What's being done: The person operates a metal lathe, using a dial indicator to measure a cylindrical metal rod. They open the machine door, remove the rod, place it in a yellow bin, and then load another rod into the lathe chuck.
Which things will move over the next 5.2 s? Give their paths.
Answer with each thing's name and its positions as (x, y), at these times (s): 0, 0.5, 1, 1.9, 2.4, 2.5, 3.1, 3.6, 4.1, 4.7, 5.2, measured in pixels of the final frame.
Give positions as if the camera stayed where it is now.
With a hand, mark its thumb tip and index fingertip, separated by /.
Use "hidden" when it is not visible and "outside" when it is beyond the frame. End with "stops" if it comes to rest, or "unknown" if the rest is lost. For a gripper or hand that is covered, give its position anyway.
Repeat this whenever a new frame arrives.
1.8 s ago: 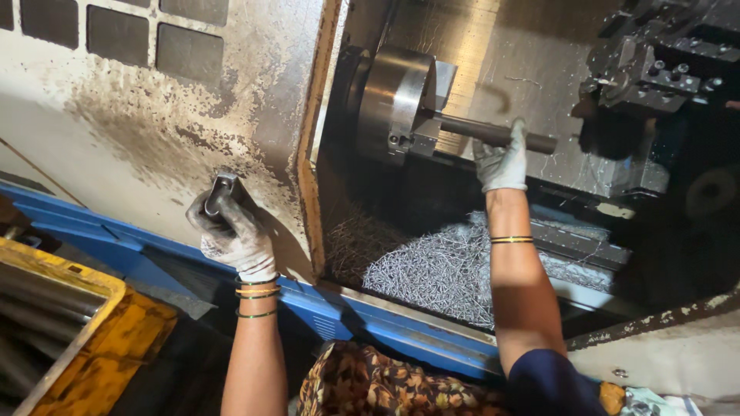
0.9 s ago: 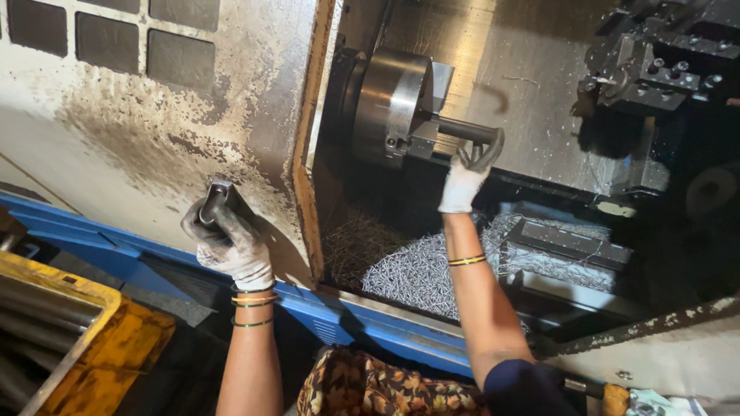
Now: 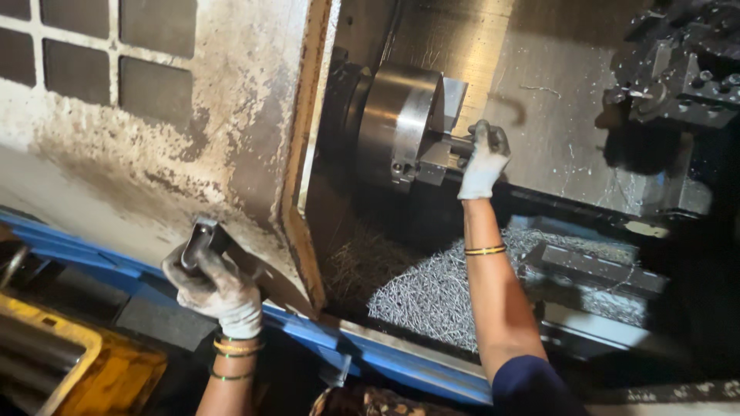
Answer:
dark steel rod: (465, 144) (466, 148) (468, 147) (468, 147) (471, 152) (476, 151) (482, 184) hidden hidden hidden hidden
sliding lathe door with grid window: (150, 156) (150, 156) (150, 156) (150, 156) (150, 156) (150, 156) (213, 147) (272, 188) (315, 181) (333, 178) (463, 328)
left hand: (204, 248)/(192, 247) (209, 248)/(203, 254) (211, 248)/(205, 251) (206, 243)/(198, 245) (217, 232)/(206, 229) (239, 237)/(219, 229) (271, 243)/(241, 223) (344, 292)/(322, 256) (442, 321)/(433, 285) (459, 330)/(450, 301) (462, 332)/(453, 300)
right hand: (481, 125)/(475, 133) (483, 129)/(482, 125) (485, 130)/(485, 124) (484, 127)/(483, 122) (481, 141)/(481, 148) (496, 161)/(496, 158) (683, 302)/(675, 276) outside outside outside outside

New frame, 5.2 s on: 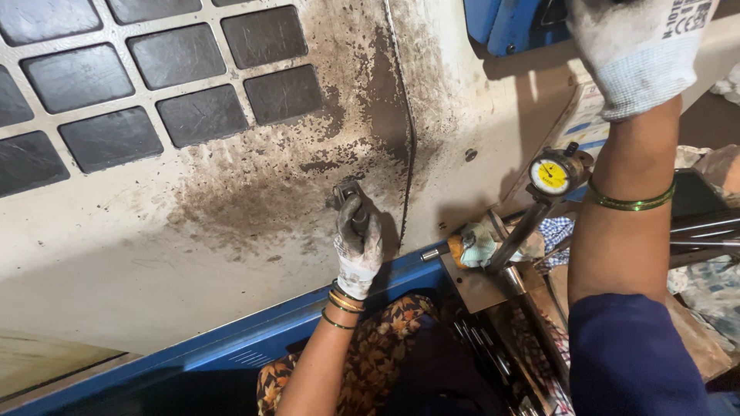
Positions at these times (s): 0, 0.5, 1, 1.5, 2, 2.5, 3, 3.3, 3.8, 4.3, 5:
steel tube with machined hollow end: (536, 326) (536, 326) (536, 326) (536, 326) (592, 291) (738, 276) (674, 268) (662, 266) (671, 288) (618, 247) (507, 238)
left hand: (372, 220)/(354, 201) (374, 218)/(356, 201) (371, 214)/(352, 196) (424, 234)/(389, 215) (514, 309)/(519, 286) (529, 348)/(538, 316) (520, 352)/(529, 320) (520, 346)/(526, 317) (522, 343)/(525, 320) (511, 323)/(507, 318) (480, 290)/(475, 265)

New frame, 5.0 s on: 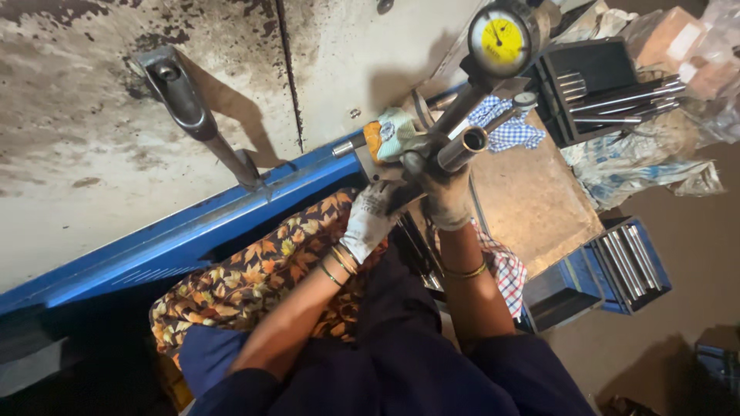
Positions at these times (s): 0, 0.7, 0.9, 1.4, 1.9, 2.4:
steel tube with machined hollow end: (434, 169) (440, 160) stops
right hand: (409, 160)/(419, 148) (413, 158)/(424, 144) (416, 156)/(426, 145) (419, 150)/(428, 141) (420, 145)/(427, 137) (421, 146)/(434, 138)

